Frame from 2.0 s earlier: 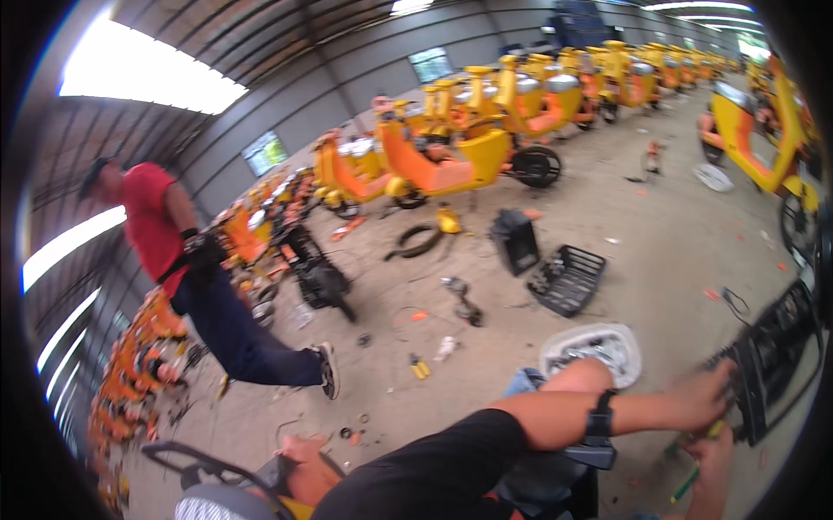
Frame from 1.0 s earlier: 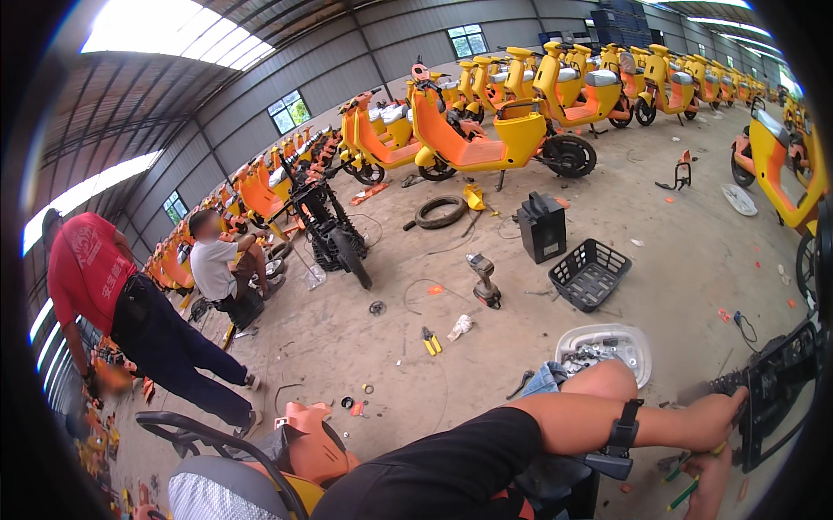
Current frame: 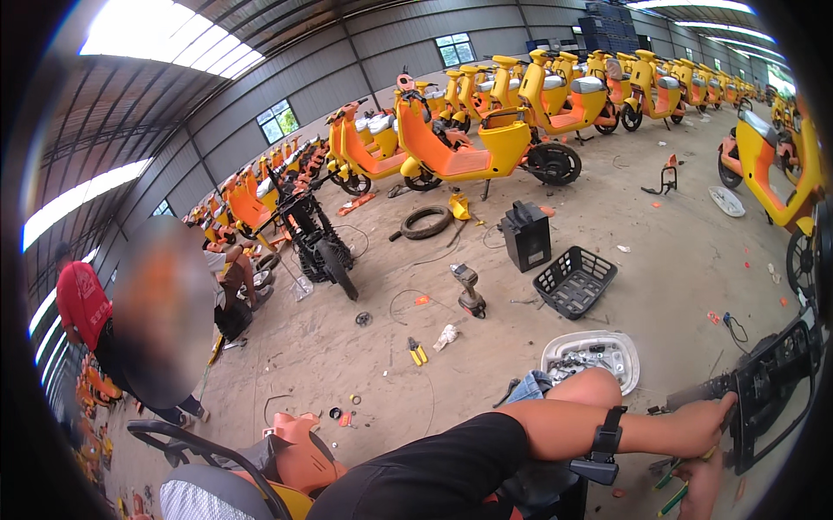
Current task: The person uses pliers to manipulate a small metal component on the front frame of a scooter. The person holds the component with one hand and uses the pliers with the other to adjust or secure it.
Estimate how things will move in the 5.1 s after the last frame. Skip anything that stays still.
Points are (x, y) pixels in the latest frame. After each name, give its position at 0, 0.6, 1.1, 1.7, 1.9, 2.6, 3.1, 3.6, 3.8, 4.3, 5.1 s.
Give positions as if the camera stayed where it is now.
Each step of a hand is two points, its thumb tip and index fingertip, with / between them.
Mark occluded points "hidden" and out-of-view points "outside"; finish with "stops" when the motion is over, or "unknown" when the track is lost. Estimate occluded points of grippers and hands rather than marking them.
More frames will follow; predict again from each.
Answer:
green and yellow handled pliers: (695, 464) (701, 452) (701, 451) (700, 448) (699, 448) (698, 449) (701, 448) (702, 443) (703, 442) (697, 444) (708, 426)
thin metal cable with end fitting: hidden hidden (718, 422) (718, 420) (717, 420) (716, 423) hidden hidden hidden hidden (728, 396)
left hand: (710, 431)/(729, 396) (716, 426)/(709, 426) (714, 427)/(712, 426) (714, 424)/(714, 421) (713, 423)/(711, 420) (714, 424)/(709, 424) (714, 425)/(709, 423) (711, 425)/(707, 423) (714, 425)/(707, 421) (720, 424)/(707, 413) (726, 400)/(710, 405)
right hand: (688, 463)/(698, 440) (683, 460)/(696, 436) (685, 452)/(698, 433) (685, 454)/(702, 426) (685, 456)/(702, 426) (682, 454)/(696, 432) (691, 439)/(690, 439) (696, 431)/(689, 436) (696, 429)/(690, 432) (684, 437)/(693, 422) (691, 432)/(693, 423)

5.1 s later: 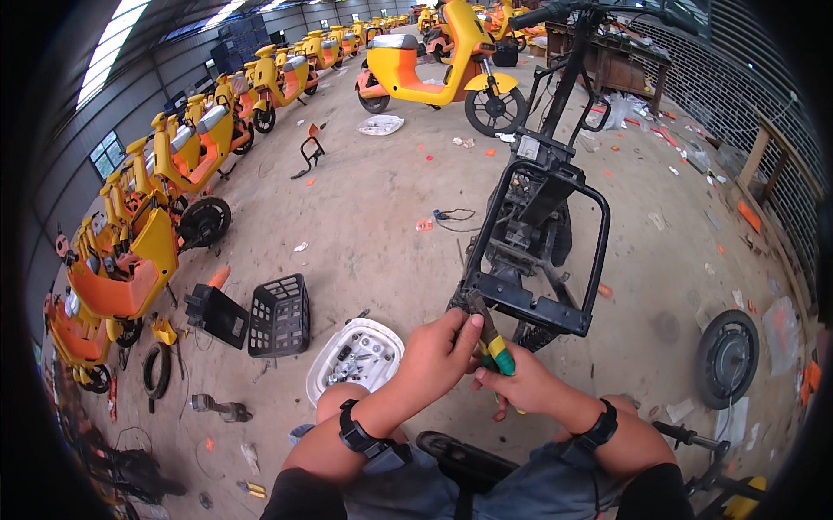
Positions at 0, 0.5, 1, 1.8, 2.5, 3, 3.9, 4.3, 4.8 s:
left hand: (481, 322)/(469, 335) (484, 326)/(472, 338) (482, 328)/(475, 324) (483, 328)/(475, 325) (484, 328)/(477, 326) (486, 325)/(478, 321) (472, 321)/(471, 323) stops
right hand: (477, 371)/(474, 355) (483, 368)/(483, 372) (485, 371)/(485, 360) (487, 371)/(484, 357) (489, 375)/(484, 355) (491, 376)/(485, 347) (489, 387)/(470, 348) (490, 387)/(469, 348) (487, 373)/(482, 374)

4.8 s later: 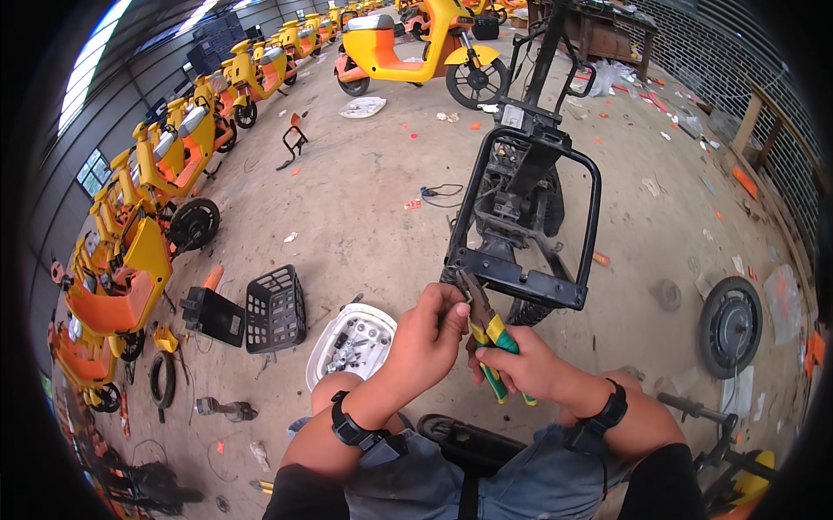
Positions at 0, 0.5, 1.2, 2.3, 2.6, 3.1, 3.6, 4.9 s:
green and yellow handled pliers: (489, 330) (489, 323) (529, 309) (530, 320) (526, 319) (520, 325) (526, 312) (529, 315)
thin metal cable with end fitting: (467, 302) (469, 301) (485, 306) (492, 353) (491, 352) (494, 359) (492, 329) (499, 340)
left hand: (465, 307)/(456, 304) (466, 308)/(461, 301) (472, 318)/(474, 312) (486, 359)/(488, 349) (488, 361)/(487, 335) (488, 367)/(487, 337) (493, 341)/(498, 306) (493, 361)/(504, 313)
right hand: (478, 356)/(473, 357) (478, 354)/(470, 332) (513, 324)/(507, 300) (506, 335)/(499, 332) (501, 335)/(496, 331) (498, 350)/(496, 342) (500, 314)/(501, 306) (513, 317)/(501, 312)

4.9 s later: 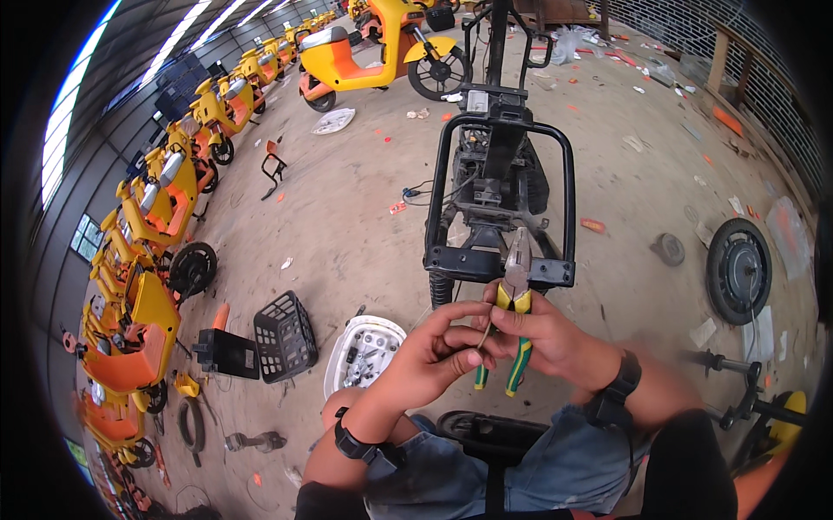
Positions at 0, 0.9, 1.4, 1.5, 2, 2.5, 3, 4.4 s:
green and yellow handled pliers: (513, 303) (511, 305) (510, 309) (509, 313) (511, 310) (491, 329) (487, 338) (464, 308)
thin metal cable with end fitting: (485, 334) (485, 340) (456, 319) (466, 320) (483, 339) (439, 299) (462, 326) (433, 292)
left hand: (482, 356)/(487, 306) (474, 352)/(474, 303) (455, 316)/(460, 305) (462, 321)/(469, 315) (482, 346)/(488, 350) (442, 314)/(449, 326) (464, 333)/(466, 347) (422, 299)/(425, 315)
right hand: (496, 308)/(483, 305) (481, 324)/(480, 315) (478, 319)/(479, 307) (477, 323)/(479, 309) (483, 317)/(482, 312) (476, 346)/(469, 318) (468, 358)/(468, 332) (463, 340)/(465, 352)

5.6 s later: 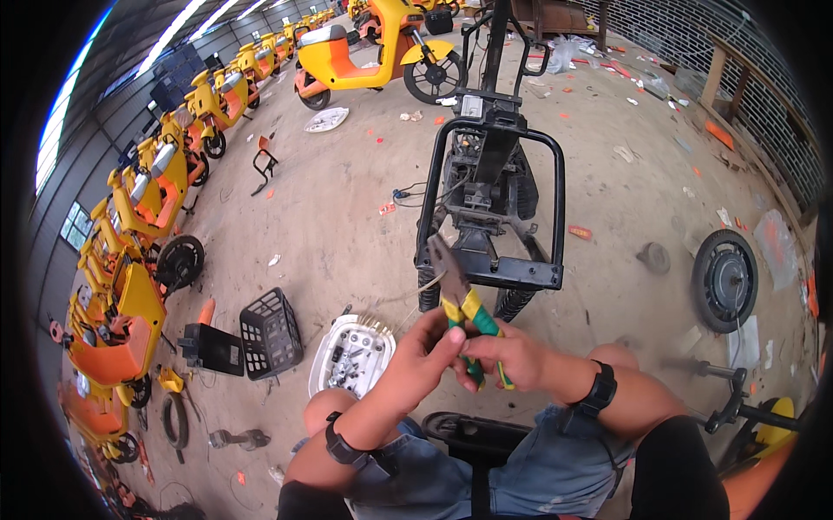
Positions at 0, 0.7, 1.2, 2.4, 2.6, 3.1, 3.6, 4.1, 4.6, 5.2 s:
green and yellow handled pliers: (463, 308) (457, 380) (452, 366) (453, 324) (458, 314) (494, 320) (495, 330) (494, 339) stops
thin metal cable with end fitting: (431, 282) (412, 366) (405, 357) (419, 303) (415, 307) (447, 333) (458, 332) (458, 338) stops
left hand: (458, 329)/(462, 317) (467, 372)/(488, 388) (467, 357)/(486, 376) (413, 312)/(414, 311) (406, 316)/(409, 313) (434, 339)/(434, 332) (451, 341)/(450, 335) (451, 342)/(447, 338) (448, 338)/(444, 335) (444, 333)/(441, 331)
right hand: (460, 348)/(451, 354) (448, 402)/(458, 420) (451, 392)/(454, 404) (452, 368)/(439, 329) (456, 355)/(442, 317) (473, 341)/(468, 318) (465, 335)/(460, 330) (460, 347)/(466, 345) (459, 356)/(468, 354) (460, 353)/(467, 354)

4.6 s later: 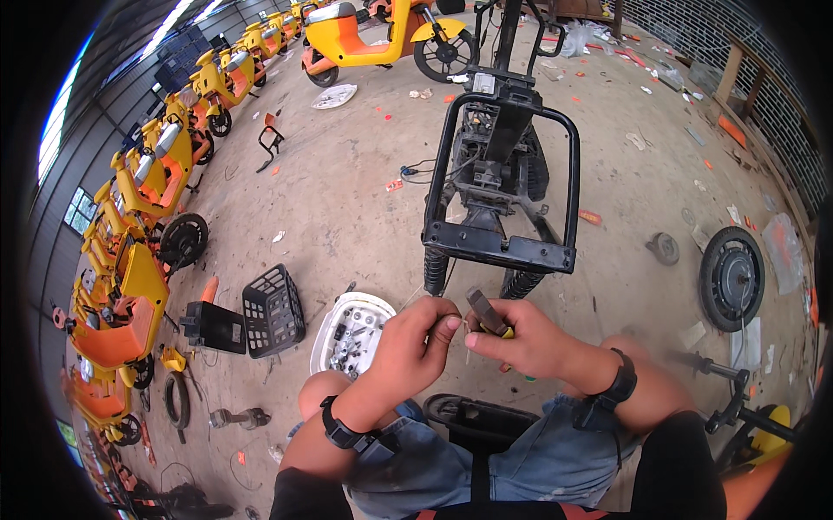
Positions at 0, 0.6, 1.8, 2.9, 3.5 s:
thin metal cable with end fitting: (466, 328) (465, 325) (465, 309) (470, 330) (459, 340)
left hand: (455, 320)/(450, 316) (450, 315)/(447, 312) (457, 314)/(453, 309) (461, 325)/(469, 336) (462, 343)/(464, 366)
right hand: (465, 340)/(474, 337) (467, 337)/(473, 337) (473, 314)/(471, 315) (476, 333)/(477, 330) (469, 346)/(480, 334)

